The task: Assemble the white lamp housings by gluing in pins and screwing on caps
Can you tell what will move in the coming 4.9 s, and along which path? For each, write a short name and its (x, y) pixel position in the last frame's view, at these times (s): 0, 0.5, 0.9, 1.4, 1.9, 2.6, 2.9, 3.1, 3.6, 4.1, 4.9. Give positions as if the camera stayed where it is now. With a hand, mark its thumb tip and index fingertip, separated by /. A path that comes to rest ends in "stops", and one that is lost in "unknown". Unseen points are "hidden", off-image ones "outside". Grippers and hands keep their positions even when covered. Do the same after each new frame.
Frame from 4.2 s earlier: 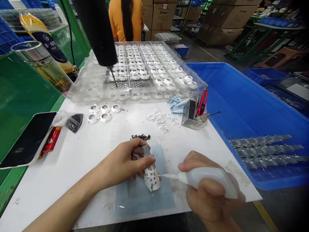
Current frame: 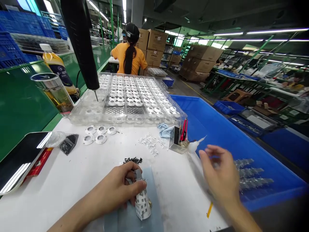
thin metal rod tool: hidden hidden hidden hidden (192, 138) (185, 170) (180, 176) (180, 176) (212, 141) (206, 139) (175, 167)
small white plastic pins: hidden hidden (159, 167) (162, 172) (165, 177) stops
right hand: (199, 151)/(204, 145) (159, 152)/(156, 148) (166, 168)/(158, 164) (165, 173)/(160, 174) (192, 139)/(191, 142) (194, 166)/(193, 166) (189, 172)/(187, 174) (189, 172)/(187, 174) (220, 141)/(215, 139) (210, 138)/(210, 138) (181, 163)/(180, 164)

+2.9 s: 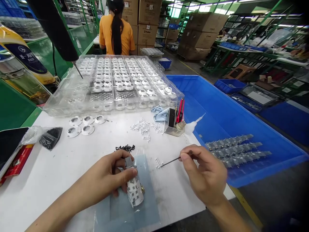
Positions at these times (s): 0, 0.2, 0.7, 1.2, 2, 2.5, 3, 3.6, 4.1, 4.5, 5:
white perforated lamp housing: (134, 188) (134, 188) (134, 188) (134, 188) (134, 188) (134, 189) (132, 187) (124, 184) (124, 184) (124, 186) (127, 187)
thin metal rod tool: (175, 160) (175, 160) (212, 118) (205, 116) (169, 151) (209, 116) (187, 121) stops
small white plastic pins: (158, 164) (158, 164) (158, 164) (158, 164) (158, 164) (158, 164) (155, 161) (143, 176) (135, 198) (129, 199) hidden
left hand: (140, 167)/(134, 161) (139, 168)/(134, 163) (140, 167)/(134, 161) (139, 167)/(135, 162) (140, 167)/(135, 162) (139, 167)/(135, 162) (137, 167)/(134, 164) (129, 168)/(129, 161) (130, 166)/(128, 161) (131, 170)/(128, 163) (132, 175)/(131, 161)
right hand: (184, 154)/(183, 157) (184, 154)/(182, 157) (221, 116)/(216, 114) (210, 114)/(209, 114) (175, 146)/(174, 147) (217, 115)/(215, 112) (159, 162)/(166, 159) (154, 177)/(146, 168) (150, 193)/(145, 196) (144, 193)/(138, 197) (137, 185)/(142, 179)

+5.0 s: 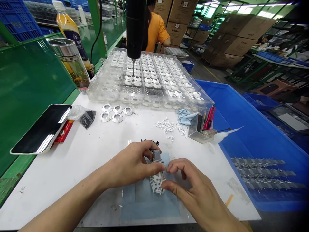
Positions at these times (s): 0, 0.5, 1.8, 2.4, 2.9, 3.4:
white perforated lamp housing: (157, 179) (177, 157) hidden (164, 151) (162, 151) (168, 161)
white ring cap: (105, 117) (105, 117) (126, 123) (200, 166) (198, 167) (194, 169)
left hand: (167, 169)/(162, 156) (174, 168)/(162, 144) unknown
right hand: (165, 180)/(170, 175) (185, 155)/(188, 140) (127, 128)/(122, 121) (196, 170)/(191, 156) (201, 176)/(196, 157) (198, 179)/(191, 159)

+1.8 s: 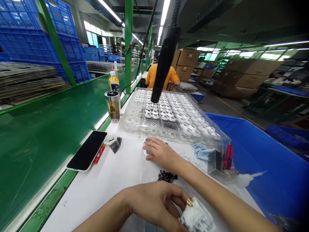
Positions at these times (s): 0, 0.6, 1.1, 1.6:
white perforated lamp housing: hidden (186, 186) (184, 186) (191, 196)
white ring cap: (146, 151) (228, 213) (227, 215) (222, 216)
right hand: (148, 157)/(144, 150) (222, 217)/(214, 199) (229, 227)/(220, 200) (226, 229)/(214, 202)

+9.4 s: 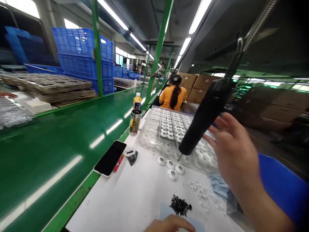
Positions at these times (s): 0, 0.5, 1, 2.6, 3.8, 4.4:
white perforated lamp housing: hidden outside outside outside (167, 197) (165, 196)
white ring cap: hidden outside outside (175, 225) (170, 193) (168, 192)
black electric screwdriver: (205, 117) (220, 153) (249, 222) (247, 165) (224, 174) (229, 178)

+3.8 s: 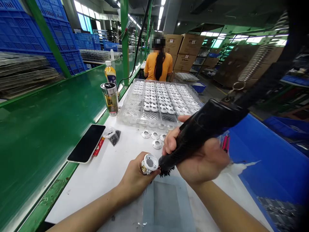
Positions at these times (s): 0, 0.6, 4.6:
white perforated lamp housing: (149, 166) (146, 166) (131, 147)
white ring cap: (151, 162) (149, 162) (130, 139)
black electric screwdriver: (200, 132) (206, 137) (199, 141)
left hand: (158, 170)/(153, 165) (159, 173)/(151, 164) (141, 155)/(138, 148)
right hand: (216, 133)/(181, 118) (236, 139)/(188, 119) (229, 154)/(181, 131)

